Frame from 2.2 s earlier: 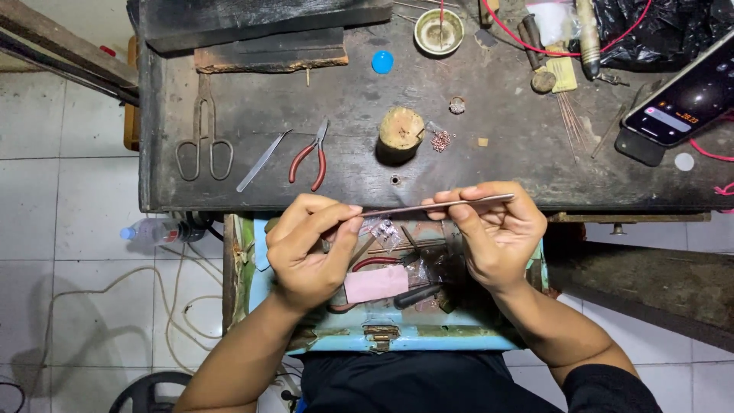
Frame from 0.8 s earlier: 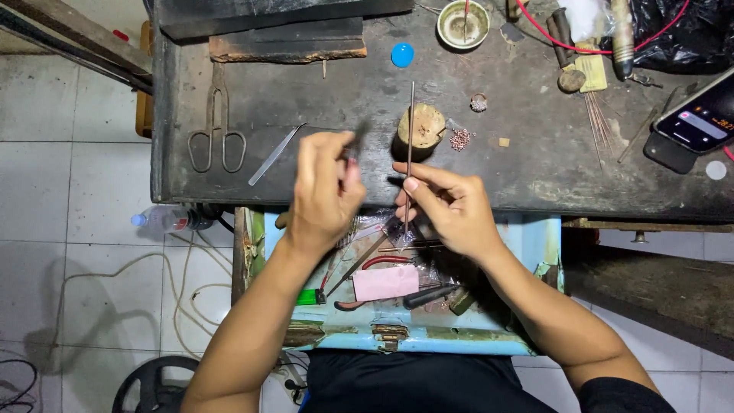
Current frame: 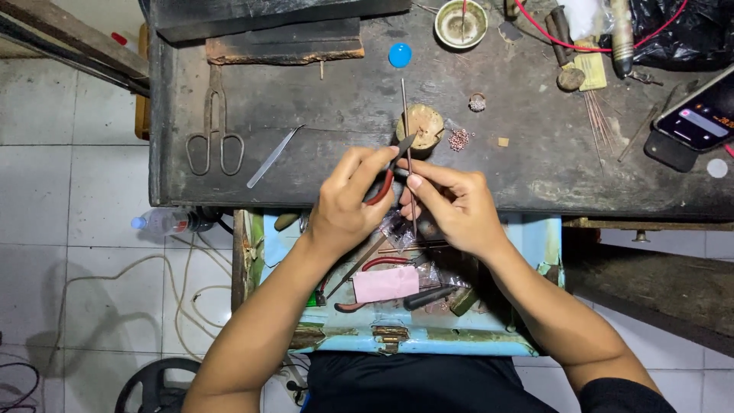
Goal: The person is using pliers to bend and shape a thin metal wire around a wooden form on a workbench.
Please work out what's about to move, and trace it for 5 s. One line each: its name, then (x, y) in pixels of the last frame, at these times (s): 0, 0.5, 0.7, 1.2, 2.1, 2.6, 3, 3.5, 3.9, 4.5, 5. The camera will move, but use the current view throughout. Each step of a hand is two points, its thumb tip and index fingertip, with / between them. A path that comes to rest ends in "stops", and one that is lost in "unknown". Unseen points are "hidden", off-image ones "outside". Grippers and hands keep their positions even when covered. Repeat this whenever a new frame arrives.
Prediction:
red-handled pliers: (389, 169) (389, 167) (390, 167) (383, 167) (384, 165) (378, 162) (389, 166) (384, 162) (388, 167) (374, 158) (375, 161)

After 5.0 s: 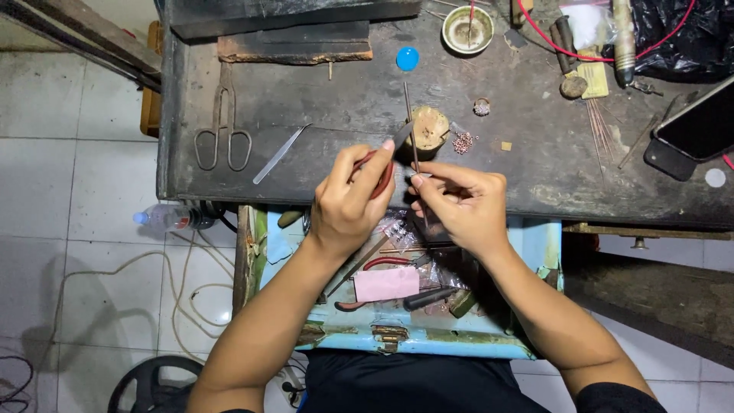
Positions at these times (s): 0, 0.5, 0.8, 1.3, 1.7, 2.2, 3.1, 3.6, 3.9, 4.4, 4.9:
thin copper-colored metal rod: (416, 161) (414, 158) (414, 160) (416, 159) (418, 157) (418, 158) (444, 157) (446, 163) (435, 212) (398, 202) (409, 221)
red-handled pliers: (384, 162) (386, 163) (392, 168) (394, 168) (386, 162) (393, 165) (341, 150) stops
left hand: (391, 165)/(397, 147) (391, 165)/(398, 148) (390, 167)/(401, 150) (394, 168)/(399, 150) (398, 167)/(400, 147) (401, 168)/(403, 148) (566, 378)/(563, 380) (543, 359)/(561, 339) (410, 184)/(428, 166) (386, 200)/(383, 194) (396, 217)/(388, 216)
right hand: (420, 180)/(418, 168) (419, 180)/(419, 168) (419, 181)/(418, 169) (420, 178)/(418, 167) (422, 177)/(417, 166) (422, 177)/(418, 167) (440, 185)/(435, 168) (445, 194)/(438, 176) (440, 227)/(431, 213) (485, 219)/(497, 213) (502, 236)/(518, 227)

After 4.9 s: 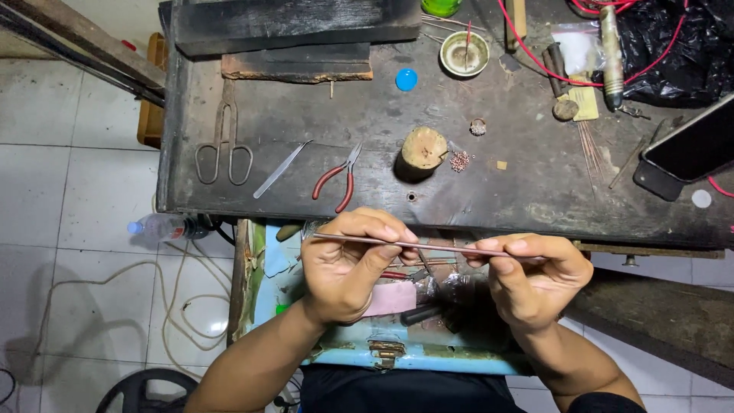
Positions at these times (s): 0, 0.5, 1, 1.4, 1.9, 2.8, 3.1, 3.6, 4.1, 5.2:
thin copper-colored metal rod: (411, 245) (412, 245) (412, 243) (419, 228) (422, 201) (415, 167) stops
red-handled pliers: (342, 174) (342, 174) (342, 174) (342, 174) (342, 174) (373, 188) (354, 155) (398, 180) (404, 180) (396, 176)
left hand: (400, 244)/(392, 243) (398, 243)/(393, 242) (399, 243)/(396, 240) (393, 221)/(394, 219) (377, 205)/(352, 161) (347, 179)/(355, 168) (329, 163)/(343, 151) (378, 198)/(388, 169) (399, 194)/(412, 164) (397, 191)/(400, 165)
right hand: (501, 261)/(517, 252) (501, 261)/(521, 255) (495, 262)/(514, 254) (465, 246)/(471, 236) (429, 211)/(425, 205) (429, 203)/(427, 192) stops

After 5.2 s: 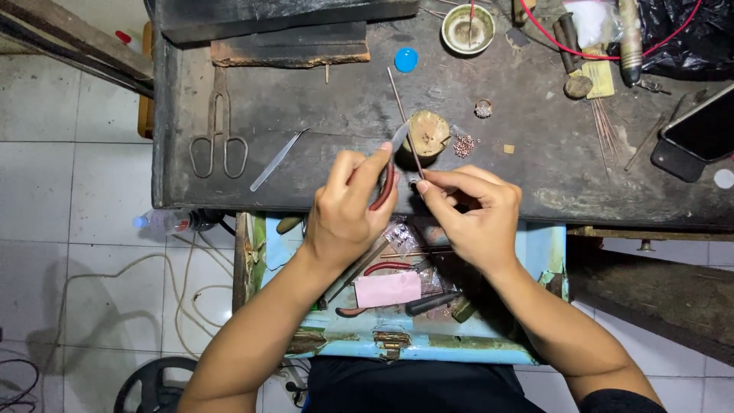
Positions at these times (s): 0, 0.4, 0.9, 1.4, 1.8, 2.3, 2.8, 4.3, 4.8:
thin copper-colored metal rod: (412, 147) (412, 148) (413, 147) (413, 147) (414, 146) (415, 144) (413, 144) (413, 144) (417, 177)
red-handled pliers: (387, 163) (399, 174) (396, 172) (396, 170) (394, 167) (390, 164) (384, 161) (392, 167) (355, 184)
left hand: (392, 178)/(394, 150) (397, 181)/(403, 155) (397, 179)/(403, 154) (395, 177)/(407, 154) (398, 176)/(407, 152) (396, 174)/(405, 149) (389, 171)/(396, 146) (392, 173)/(402, 148) (394, 203)/(389, 182)
right hand: (424, 186)/(422, 176) (423, 185)/(422, 175) (424, 185)/(422, 177) (424, 186)/(424, 176) (423, 186)/(423, 176) (423, 183)/(422, 176) (422, 183)/(421, 176) (422, 183)/(425, 173) (421, 232)/(424, 222)

